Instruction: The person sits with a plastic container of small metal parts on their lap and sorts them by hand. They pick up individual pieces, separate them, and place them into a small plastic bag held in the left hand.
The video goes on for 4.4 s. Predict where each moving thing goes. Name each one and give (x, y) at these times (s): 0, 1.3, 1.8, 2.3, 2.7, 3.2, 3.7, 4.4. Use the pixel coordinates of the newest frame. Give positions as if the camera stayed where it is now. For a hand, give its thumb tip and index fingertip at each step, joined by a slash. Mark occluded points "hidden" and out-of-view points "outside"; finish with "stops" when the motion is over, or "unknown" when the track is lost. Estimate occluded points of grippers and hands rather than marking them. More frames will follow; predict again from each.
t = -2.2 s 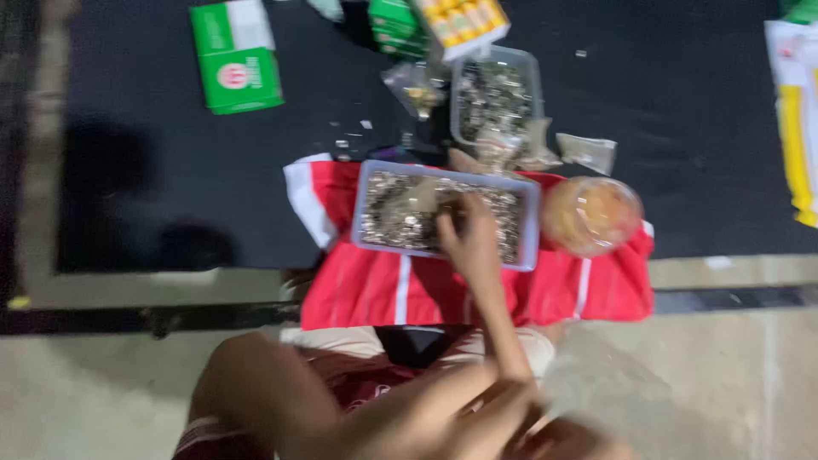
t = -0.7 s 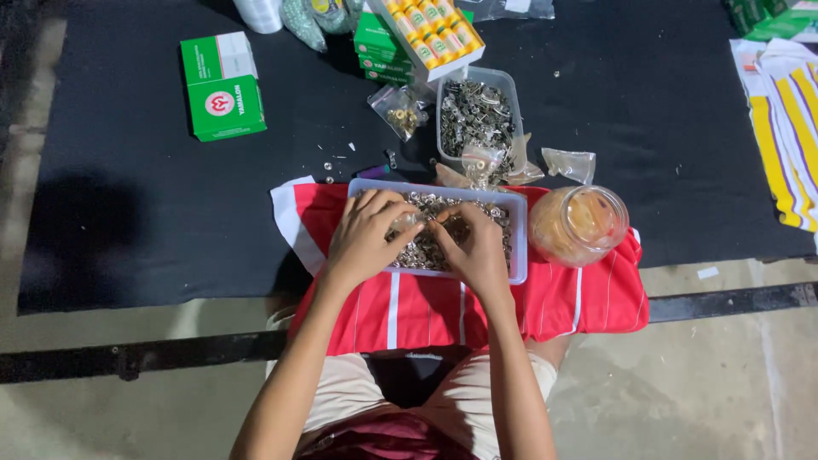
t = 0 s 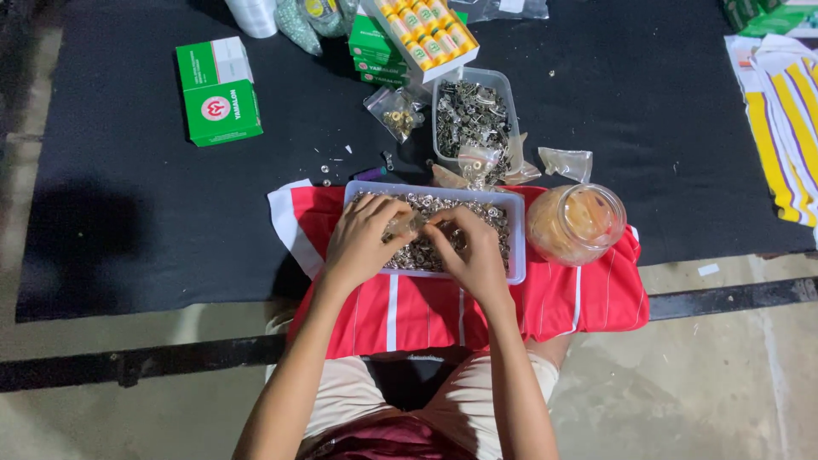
small clear plastic bag: (404, 224) (394, 220) (398, 233) stops
left hand: (410, 234)/(412, 212) (392, 233)/(404, 206) (389, 242)/(411, 214) (396, 242)/(416, 221) stops
right hand: (426, 228)/(429, 220) (421, 239)/(426, 230) (421, 241)/(423, 225) (419, 240)/(421, 227) (420, 242)/(422, 229) (415, 243)/(416, 230) (417, 242)/(419, 228) (420, 252)/(425, 243)

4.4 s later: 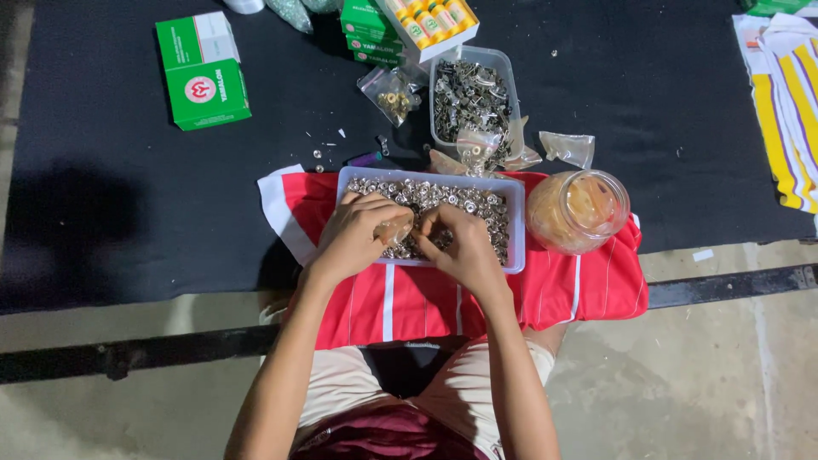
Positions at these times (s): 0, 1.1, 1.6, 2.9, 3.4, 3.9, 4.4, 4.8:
small clear plastic bag: (394, 229) (403, 232) (426, 324) (419, 311) (388, 203) (384, 195) (389, 192) (391, 195)
left hand: (392, 236)/(410, 215) (419, 228)/(427, 217) (450, 312)/(446, 300) (433, 322)/(419, 286) (417, 223)/(384, 194) (396, 207)/(380, 190) (397, 200)/(387, 196) (404, 202)/(393, 195)
right hand: (417, 243)/(423, 235) (427, 230)/(431, 223) (453, 313)/(461, 310) (444, 328)/(437, 315) (420, 227)/(436, 207) (429, 228)/(428, 202) (446, 214)/(436, 205) (418, 253)/(423, 238)

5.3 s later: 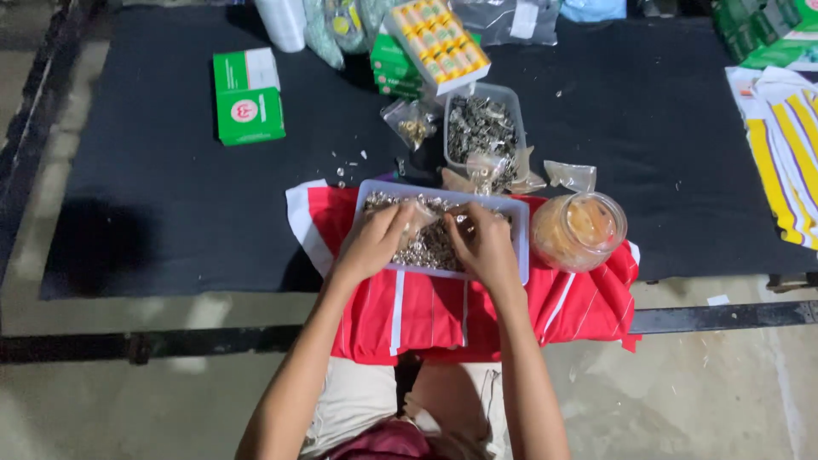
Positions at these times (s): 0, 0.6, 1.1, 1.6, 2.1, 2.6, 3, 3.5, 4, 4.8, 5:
small clear plastic bag: (414, 218) (420, 225) (409, 212) (436, 157) (438, 172) (428, 194) (421, 195) (407, 169) (406, 158) stops
left hand: (407, 211)/(417, 222) (430, 235)/(424, 229) (409, 209)/(419, 212) (430, 129)/(450, 153) (442, 151)/(447, 174) (437, 177)/(438, 197) (423, 175)/(430, 193) (412, 153)/(425, 169) (422, 161)/(423, 159) stops
right hand: (447, 221)/(449, 219) (444, 218)/(445, 214) (436, 210)/(432, 197) (420, 252)/(411, 233) (432, 243)/(427, 235) (426, 248)/(419, 242) (432, 231)/(427, 227) (426, 208)/(424, 207) (427, 218)/(417, 203) (429, 207)/(415, 199) (422, 208)/(414, 202)

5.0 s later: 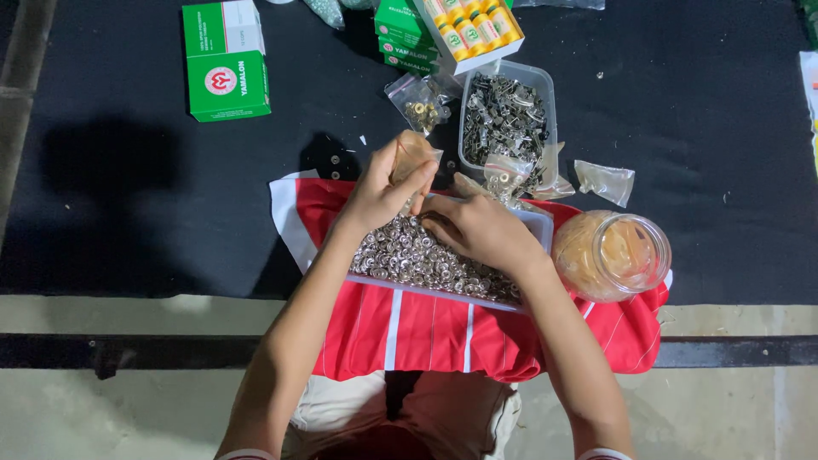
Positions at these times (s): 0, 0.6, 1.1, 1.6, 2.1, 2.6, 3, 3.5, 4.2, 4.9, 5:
small clear plastic bag: (413, 164) (415, 166) (423, 173) (428, 184) (428, 193) (437, 192) (409, 173) (426, 157) (426, 165) (420, 168) (413, 153)
left hand: (436, 166)/(434, 171) (435, 174)/(433, 160) (443, 178)/(444, 169) (454, 193)/(455, 176) (453, 213)/(452, 186) (461, 213)/(459, 192) (406, 154)/(435, 145) (436, 178)/(430, 138) (405, 147)/(444, 136) (422, 162)/(445, 145) (400, 146)/(430, 128)
right hand: (426, 222)/(417, 213) (422, 238)/(416, 221) (446, 227)/(441, 220) (484, 199)/(491, 196) (455, 197)/(462, 184) (468, 187)/(472, 182) (432, 221)/(429, 225) (437, 230)/(416, 219) (443, 235)/(445, 226) (476, 188)/(477, 182) (432, 225)/(435, 221)

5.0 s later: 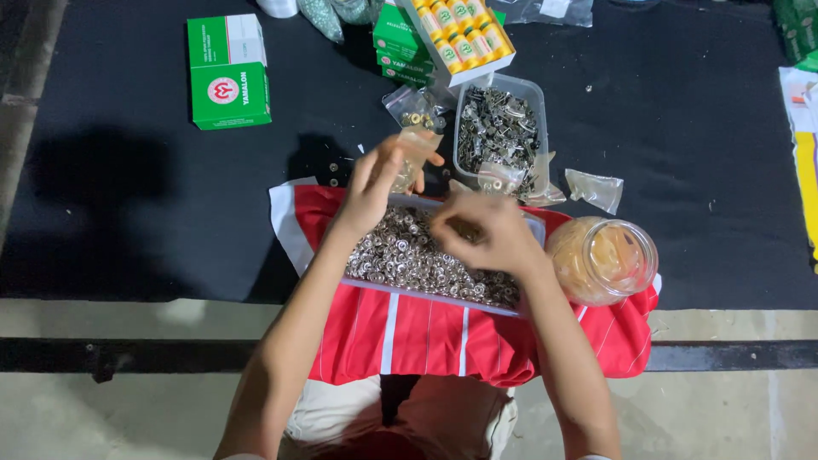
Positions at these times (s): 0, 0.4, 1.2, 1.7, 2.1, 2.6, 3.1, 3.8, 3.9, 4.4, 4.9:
small clear plastic bag: (410, 160) (424, 164) (439, 195) (416, 161) (426, 170) (429, 176) (433, 195) (419, 164) (427, 168) (426, 176) (430, 185)
left hand: (398, 152)/(426, 135) (414, 170)/(428, 153) (448, 208)/(451, 178) (402, 156)/(428, 139) (420, 164)/(440, 151) (425, 169)/(449, 157) (445, 206)/(456, 183) (411, 165)/(429, 148) (414, 174)/(423, 160) (430, 176)/(445, 161) (435, 189)/(453, 175)
right hand: (429, 228)/(431, 224) (426, 242)/(418, 234) (467, 191)/(488, 195) (421, 242)/(416, 232) (420, 265)/(415, 243) (431, 251)/(422, 246) (468, 205)/(483, 191) (418, 268)/(420, 262) (423, 274)/(420, 261) (426, 267)/(420, 263) (431, 283)/(425, 278)

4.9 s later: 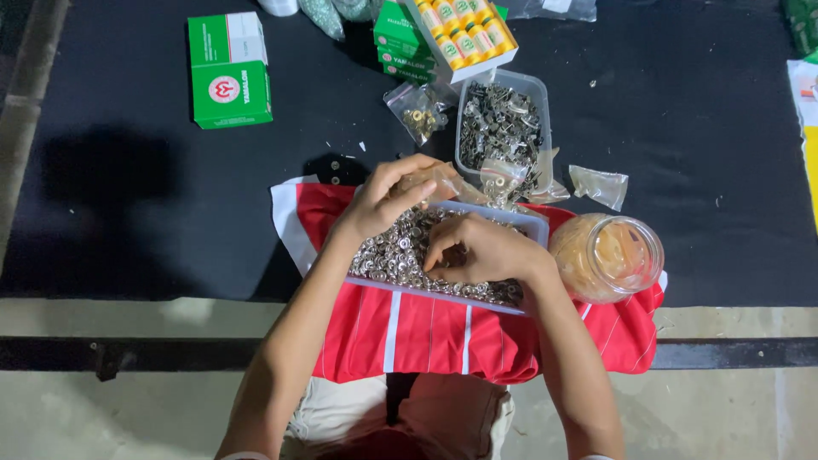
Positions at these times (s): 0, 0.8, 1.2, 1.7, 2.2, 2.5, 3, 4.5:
small clear plastic bag: (431, 183) (426, 193) (424, 189) (416, 163) (429, 173) (432, 197) (428, 173) (437, 192)
left hand: (436, 186)/(454, 172) (438, 205)/(455, 182) (417, 168)/(441, 163) (420, 166)/(440, 156) (438, 187)/(453, 156) (453, 217)/(459, 173) (435, 174)/(450, 160) (447, 200)/(459, 178)
right hand: (432, 281)/(426, 276) (457, 196)/(460, 188) (445, 210)/(449, 198) (418, 238)/(416, 228) (454, 214)/(459, 208) (463, 189)/(466, 185) (465, 189)/(459, 187) (445, 250)/(444, 241)

